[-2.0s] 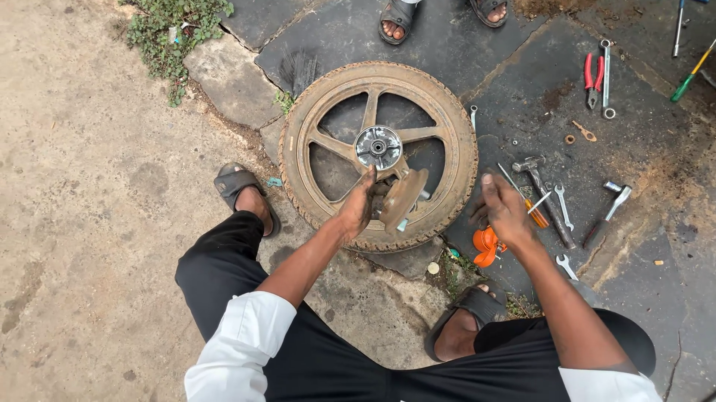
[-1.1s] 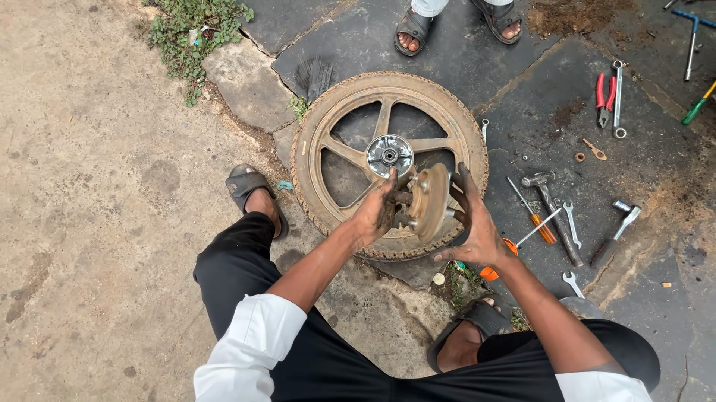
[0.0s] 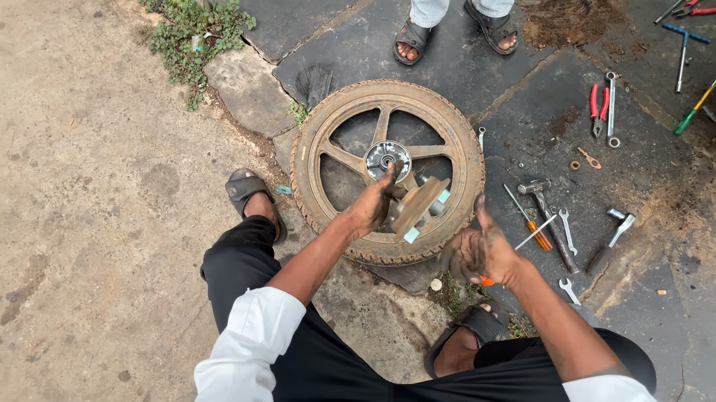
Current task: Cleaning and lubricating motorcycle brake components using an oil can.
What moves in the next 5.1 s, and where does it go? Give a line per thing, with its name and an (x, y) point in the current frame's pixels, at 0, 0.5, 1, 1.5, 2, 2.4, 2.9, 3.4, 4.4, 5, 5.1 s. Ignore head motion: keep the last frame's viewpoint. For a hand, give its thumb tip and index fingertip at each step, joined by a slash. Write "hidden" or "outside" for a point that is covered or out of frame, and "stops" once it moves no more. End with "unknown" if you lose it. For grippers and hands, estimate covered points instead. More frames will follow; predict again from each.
round rusty metal hub with four studs: (420, 208) (407, 199) (423, 204) (423, 199) (424, 188) (403, 164) (428, 152) (429, 201) (434, 189) (444, 215) (444, 217)
left hand: (389, 168)/(407, 176) (379, 156)/(388, 159) (389, 160)/(396, 167) (389, 161)/(400, 170) (397, 166)/(377, 157) (373, 168)/(390, 167) (379, 147)/(395, 145) (415, 153)/(404, 155) (388, 166)/(408, 170) (416, 179)/(417, 183) (415, 179)/(417, 183)
right hand: (448, 229)/(464, 216) (502, 204)/(466, 254) (486, 210)/(451, 246) (480, 207)/(446, 239) (472, 213)/(445, 242) (467, 218)/(446, 245) (463, 223)/(449, 249) (460, 229)/(478, 260) (481, 211)/(470, 236) (473, 196)/(450, 197) (451, 215)/(450, 194)

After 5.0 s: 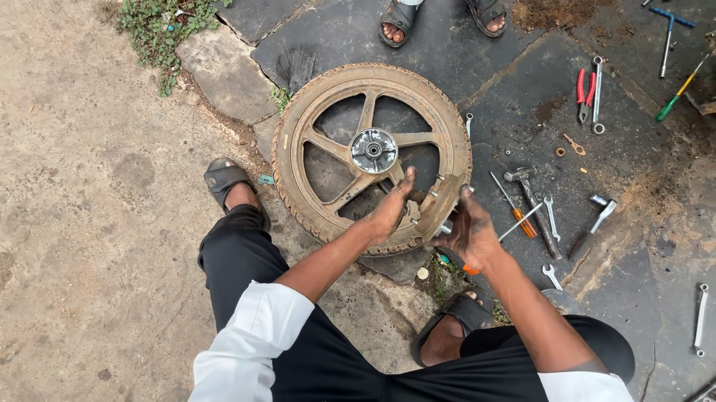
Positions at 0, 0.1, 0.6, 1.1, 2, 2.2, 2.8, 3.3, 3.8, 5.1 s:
round rusty metal hub with four studs: (440, 208) (440, 210) (432, 212) (429, 224) (448, 214) (446, 216) (415, 230) (394, 220) (373, 202) (353, 186)
orange oil can with long spout: (472, 266) (472, 266) (472, 266) (472, 266) (472, 266) (472, 266) (472, 266) (480, 259) (468, 263) (400, 273)
left hand: (411, 171)/(411, 173) (410, 171)/(411, 173) (402, 167)/(399, 170) (422, 181)/(413, 174) (377, 163)/(397, 173) (378, 166)/(399, 176) (415, 212)/(410, 207) (392, 198)/(370, 204) (363, 180)/(344, 181) (346, 165)/(322, 155)
right hand: (472, 191)/(446, 189) (449, 211)/(446, 186) (489, 205)/(451, 248) (483, 197)/(436, 203) (485, 208)/(465, 192) (487, 208)/(467, 196) (453, 218)/(437, 203) (485, 257)/(491, 268) (491, 253)/(477, 253) (431, 249)/(430, 270)

